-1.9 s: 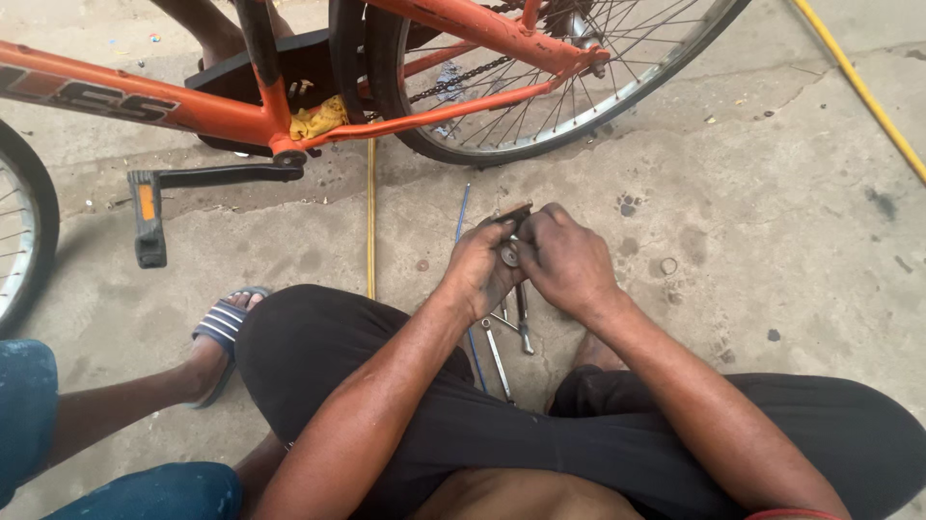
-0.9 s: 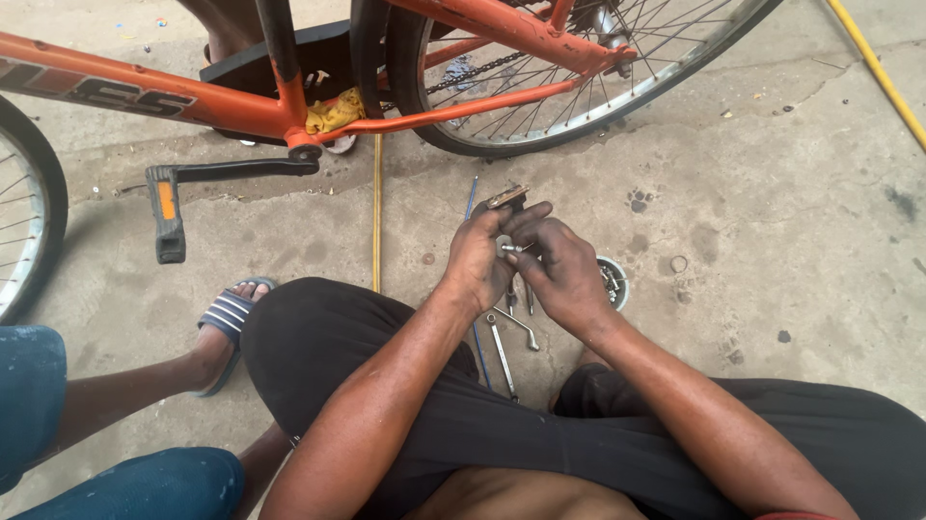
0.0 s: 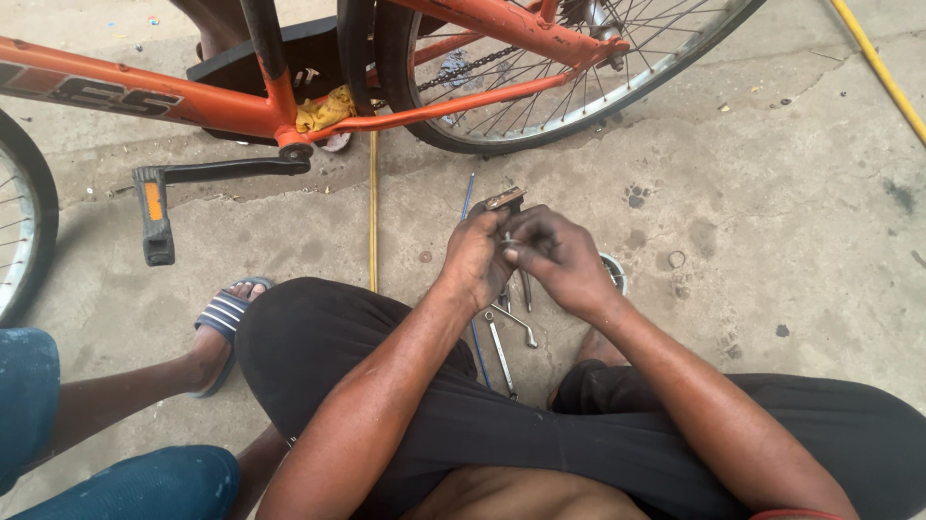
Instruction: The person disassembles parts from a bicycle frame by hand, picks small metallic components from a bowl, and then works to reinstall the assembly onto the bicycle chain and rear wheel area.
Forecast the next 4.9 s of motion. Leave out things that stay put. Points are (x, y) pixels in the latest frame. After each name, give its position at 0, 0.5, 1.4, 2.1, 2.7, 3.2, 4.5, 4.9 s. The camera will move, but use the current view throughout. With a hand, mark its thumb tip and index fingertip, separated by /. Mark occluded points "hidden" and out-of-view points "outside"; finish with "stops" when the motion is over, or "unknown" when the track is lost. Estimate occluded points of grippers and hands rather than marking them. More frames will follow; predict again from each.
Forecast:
black bicycle kickstand: (505, 228) (513, 240) (505, 198) (493, 175) (507, 170) (504, 173) (497, 154) (496, 163)
silver bolt: (511, 243) (546, 216) hidden hidden hidden hidden hidden hidden
left hand: (498, 210)/(515, 202) (517, 212)/(527, 206) (513, 145)/(520, 162) (496, 135)/(504, 134) (440, 200)/(444, 201) (436, 167)/(445, 169) unknown
right hand: (508, 253)/(513, 242) (546, 223)/(546, 210) (532, 129)/(529, 124) (514, 118)/(513, 113) (519, 112)/(508, 120) (512, 119)/(504, 122) (504, 96)/(493, 108) (503, 99)/(495, 108)

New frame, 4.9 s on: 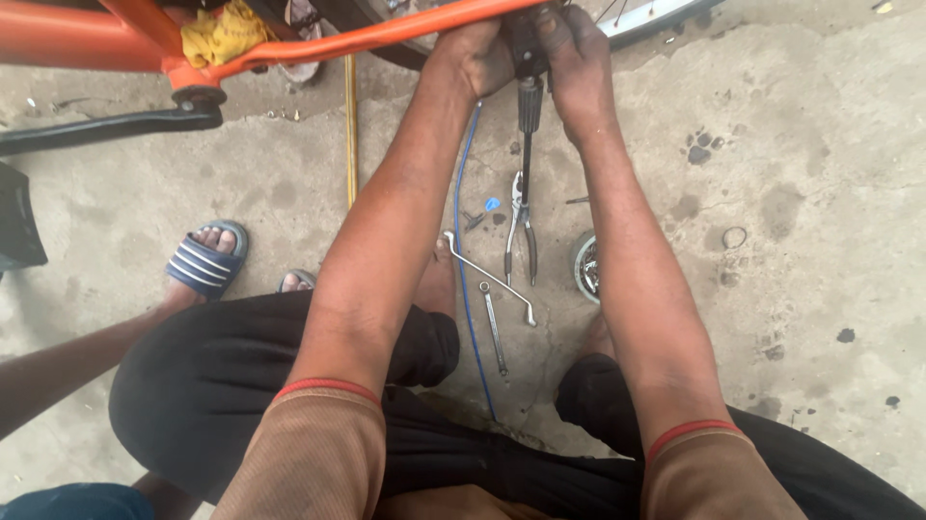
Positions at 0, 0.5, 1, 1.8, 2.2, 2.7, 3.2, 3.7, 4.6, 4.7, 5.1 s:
black bicycle kickstand: (530, 104) (537, 101) (537, 107) (530, 115) (532, 116) (532, 108) (535, 111) (536, 104) (524, 86) (525, 87) hidden
long dark bolt: hidden hidden hidden hidden hidden hidden hidden (564, 119) (582, 148) (565, 170) hidden
left hand: outside outside outside outside/(542, 8) outside/(550, 6) (498, 31)/(503, 31) (555, 35)/(527, 6) (548, 45)/(522, 25) (559, 25)/outside (556, 24)/outside unknown
right hand: (542, 12)/(534, 16) (548, 13)/(540, 14) (545, 25)/(537, 23) (543, 33)/(534, 30) (544, 35)/(535, 32) (552, 41)/(538, 40) (593, 20)/(579, 11) (590, 16)/(570, 20) (594, 71)/(582, 83) (558, 105)/(549, 114) (424, 214)/(420, 203)

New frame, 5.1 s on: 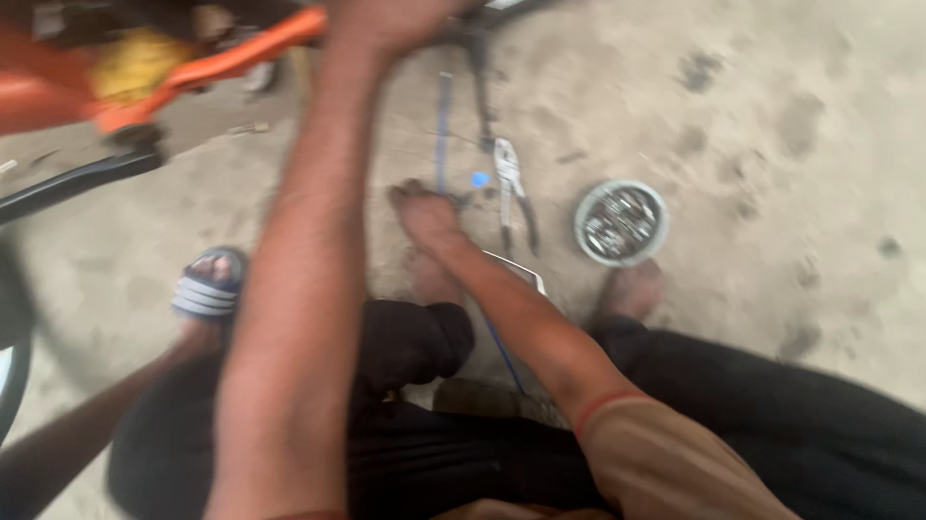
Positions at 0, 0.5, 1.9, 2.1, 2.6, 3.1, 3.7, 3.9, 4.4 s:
long dark bolt: hidden hidden hidden hidden hidden hidden (702, 415) (730, 403) (741, 391)
right hand: (409, 207)/(404, 196) (525, 175)/(523, 167) (632, 225)/(612, 212) (623, 224)/(618, 220) (622, 216)/(618, 211) (705, 179)/(708, 168) (731, 321)/(734, 309) (740, 319)/(742, 307) (744, 345)/(738, 321)

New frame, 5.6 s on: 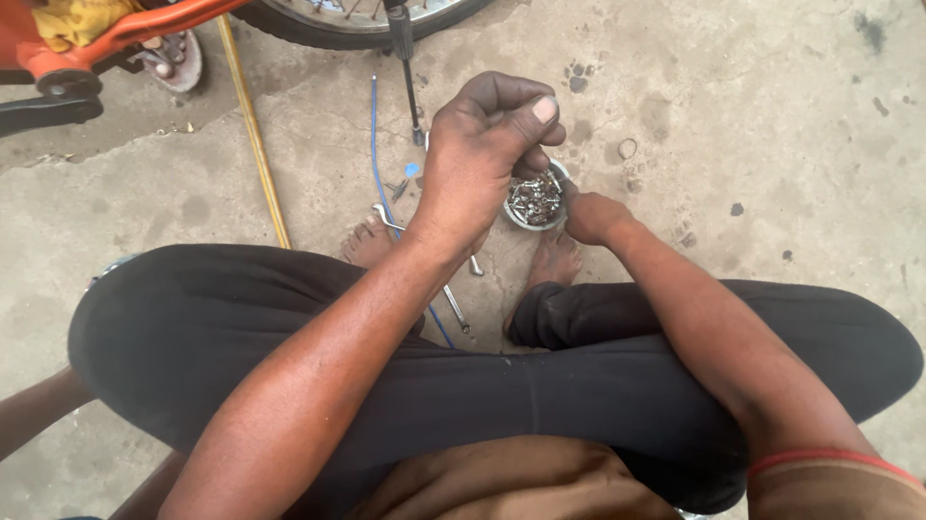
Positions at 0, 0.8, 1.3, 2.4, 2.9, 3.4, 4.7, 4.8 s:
left hand: (545, 105)/(547, 100) (546, 111)/(548, 105) (532, 111)/(539, 103) (527, 116)/(525, 106) (528, 119)/(529, 105) (527, 101)/(545, 100) (544, 154)/(565, 164) (544, 156)/(567, 165)
right hand: (574, 217)/(568, 178) (562, 212)/(552, 193) (549, 246)/(527, 224) (536, 189)/(540, 187) (535, 205)/(539, 200) (580, 125)/(577, 107) (593, 157)/(584, 157) (591, 161)/(582, 162)

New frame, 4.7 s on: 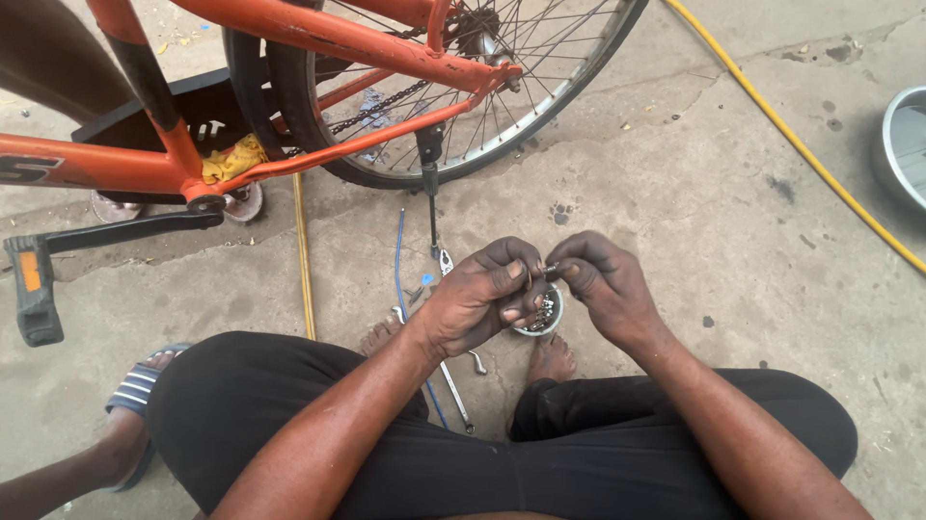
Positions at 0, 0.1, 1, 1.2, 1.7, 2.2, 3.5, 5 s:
silver bolt: (544, 270) (543, 273) (555, 280) (559, 275) (557, 277) hidden (530, 251) (505, 260)
large metal washer: (528, 276) (526, 279) (542, 283) (540, 281) (537, 281) (542, 288) hidden (509, 260)
left hand: (518, 262)/(534, 270) (518, 263)/(535, 270) (529, 267)/(549, 280) (528, 266)/(546, 276) (527, 263)/(542, 278) (535, 268)/(549, 284) (511, 240)/(525, 250) (498, 233)/(516, 253)
right hand: (559, 268)/(554, 268) (558, 271)/(552, 272) (577, 272)/(564, 284) (571, 274)/(560, 283) (571, 281)/(560, 286) (553, 294)/(554, 296) (571, 265)/(573, 254) (559, 331)/(543, 309)

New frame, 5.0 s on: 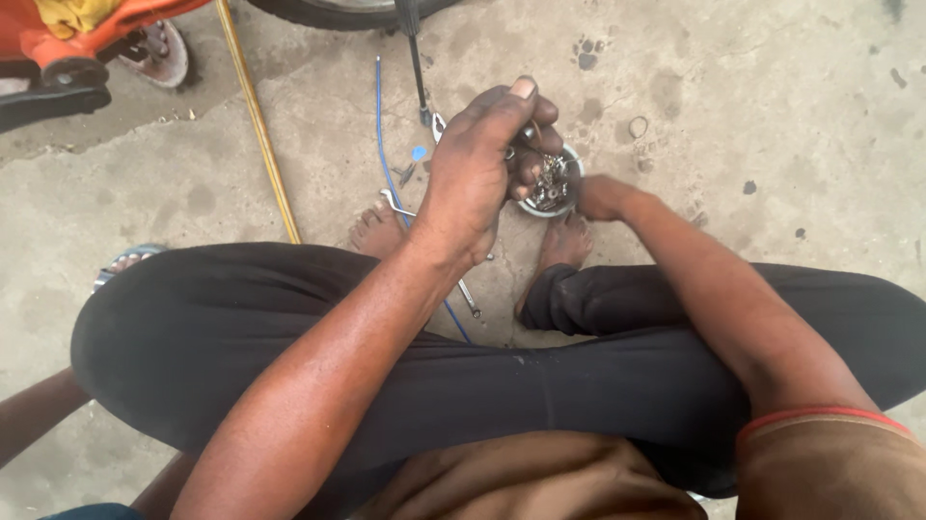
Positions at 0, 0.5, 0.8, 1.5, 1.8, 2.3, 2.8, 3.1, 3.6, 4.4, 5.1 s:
large metal washer: (535, 133) (535, 138) (540, 136) (535, 137) (534, 141) (532, 142) (530, 146) stops
right hand: (577, 205)/(558, 179) (569, 197)/(557, 176) (568, 190)/(566, 182) (556, 187)/(554, 183) (563, 180)/(558, 169) (560, 195)/(555, 190) (567, 213)/(542, 199) (570, 192)/(560, 185) (574, 215)/(541, 197) (586, 179)/(566, 171) (552, 168)/(582, 128)

